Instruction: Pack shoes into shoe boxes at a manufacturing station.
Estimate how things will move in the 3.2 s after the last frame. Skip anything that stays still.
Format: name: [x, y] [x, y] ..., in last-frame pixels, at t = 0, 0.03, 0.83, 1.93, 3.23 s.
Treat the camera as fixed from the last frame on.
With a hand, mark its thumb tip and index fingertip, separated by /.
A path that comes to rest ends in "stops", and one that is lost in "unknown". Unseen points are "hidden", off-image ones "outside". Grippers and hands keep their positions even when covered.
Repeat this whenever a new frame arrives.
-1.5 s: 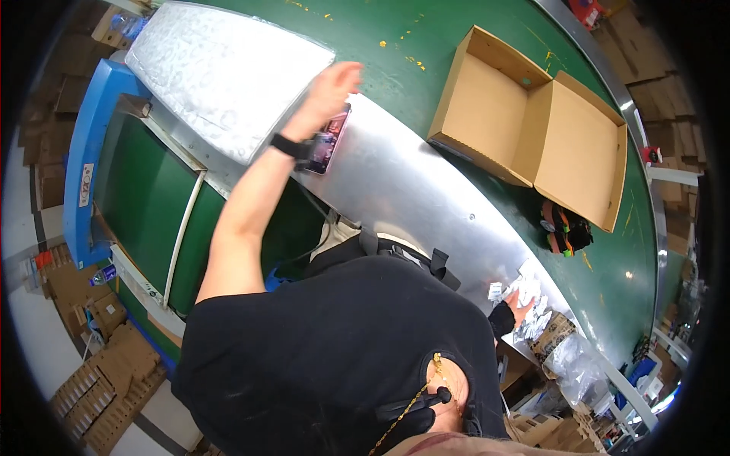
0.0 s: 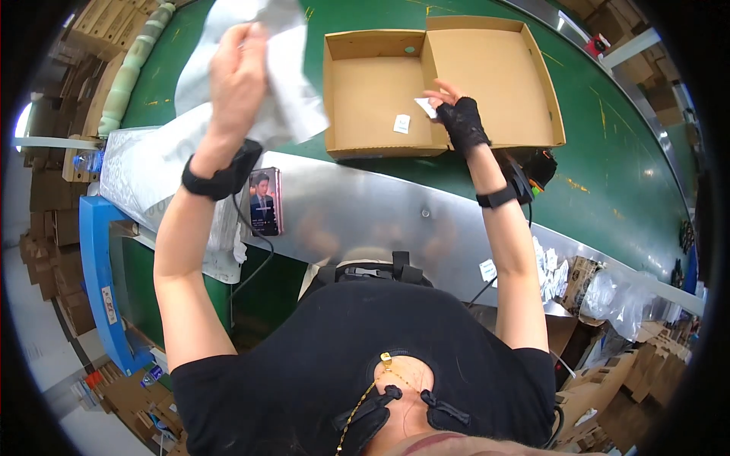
white patterned tissue paper sheet: [234, 85] [248, 82] [465, 78] [442, 71] [413, 53]
black sneaker with green and orange accents: [524, 166] [524, 166] [524, 166] [485, 177] [358, 129]
left hand: [256, 35]/[263, 39] [280, 26]/[284, 32] [325, 96]/[310, 66] [306, 116]/[309, 119] [378, 82]/[378, 79]
right hand: [427, 104]/[433, 83] [423, 108]/[427, 83] [596, 133]/[592, 135] [497, 171]/[502, 183] [406, 129]/[406, 123]

